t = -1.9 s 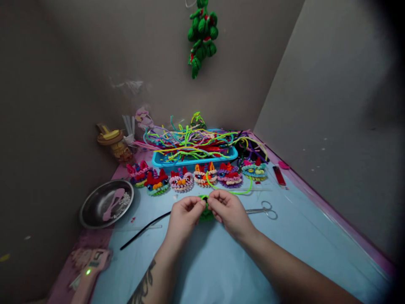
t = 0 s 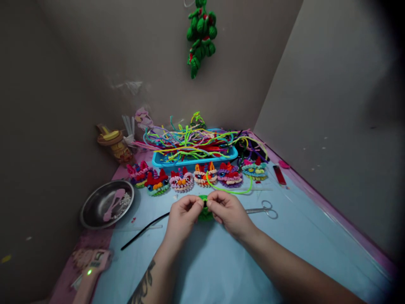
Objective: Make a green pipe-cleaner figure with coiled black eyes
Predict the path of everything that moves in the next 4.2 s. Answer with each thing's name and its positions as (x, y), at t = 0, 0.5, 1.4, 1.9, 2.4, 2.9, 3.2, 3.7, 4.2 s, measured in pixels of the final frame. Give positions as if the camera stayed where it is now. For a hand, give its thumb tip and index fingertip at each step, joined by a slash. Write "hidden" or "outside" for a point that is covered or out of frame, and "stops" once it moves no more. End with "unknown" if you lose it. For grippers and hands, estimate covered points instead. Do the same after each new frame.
coiled black eye with green rim: (205, 203) (205, 203) (206, 200) (206, 198) (193, 210) (195, 213) (198, 212) (199, 212) (201, 213)
left hand: (203, 201)/(203, 207) (204, 201)/(203, 207) (204, 198)/(204, 201) (206, 200)/(205, 204) (192, 211)/(190, 215) (191, 211)/(192, 215) (194, 211)/(194, 215) (197, 212)/(196, 215) (199, 212)/(199, 218)
right hand: (206, 201)/(209, 205) (206, 201)/(208, 205) (208, 198)/(211, 203) (207, 197)/(210, 202) (221, 185)/(222, 187) (216, 191)/(217, 191) (214, 191)/(215, 192) (210, 207)/(201, 201) (211, 208)/(200, 203)

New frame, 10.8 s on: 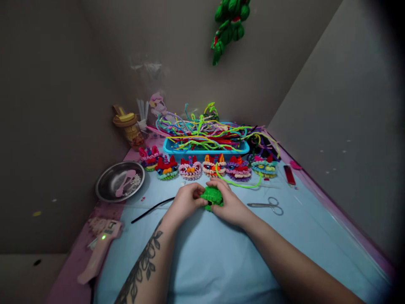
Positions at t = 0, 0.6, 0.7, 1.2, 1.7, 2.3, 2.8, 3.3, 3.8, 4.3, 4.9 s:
left hand: (205, 204)/(206, 195) (208, 201)/(207, 195) (208, 201)/(208, 195) (207, 202)/(207, 194) (192, 181)/(189, 178) (196, 183)/(194, 181) (198, 185)/(197, 184) (202, 197)/(202, 197) (202, 195)/(201, 197) (206, 209)/(207, 208) (203, 204)/(206, 208)
right hand: (214, 206)/(207, 185) (216, 204)/(207, 185) (216, 203)/(207, 184) (240, 173)/(242, 167) (309, 164)/(315, 166) (247, 173)/(247, 172) (236, 179)/(240, 179) (244, 174)/(239, 182) (233, 182)/(230, 184) (235, 182)/(231, 183) (232, 183)/(228, 184)

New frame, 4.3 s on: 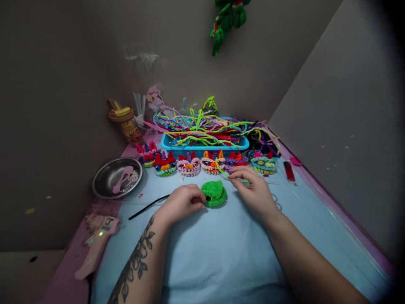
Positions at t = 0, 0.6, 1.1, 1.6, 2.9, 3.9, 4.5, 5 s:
left hand: (204, 206)/(205, 205) (201, 201)/(204, 204) (186, 185)/(188, 187) (204, 197)/(208, 186) (206, 199)/(208, 190) (204, 198)/(207, 189) (208, 210)/(207, 181) (206, 214)/(205, 174)
right hand: (233, 178)/(229, 179) (230, 180)/(226, 181) (230, 181)/(225, 182) (215, 201)/(207, 182) (218, 200)/(208, 184) (219, 200)/(209, 183) (235, 196)/(223, 184) (226, 198)/(223, 198)

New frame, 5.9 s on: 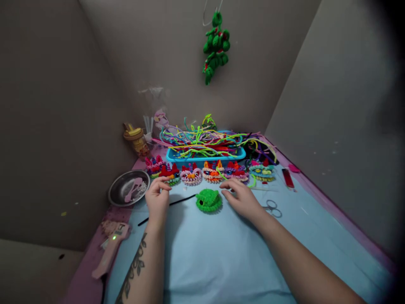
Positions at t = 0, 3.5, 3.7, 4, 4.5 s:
black pipe cleaner: (171, 203) hidden (151, 170) (160, 167) (162, 171)
left hand: (166, 187)/(169, 191) (180, 152)/(185, 150) (197, 157)/(201, 157) (199, 162)/(201, 165) (200, 163)/(203, 167)

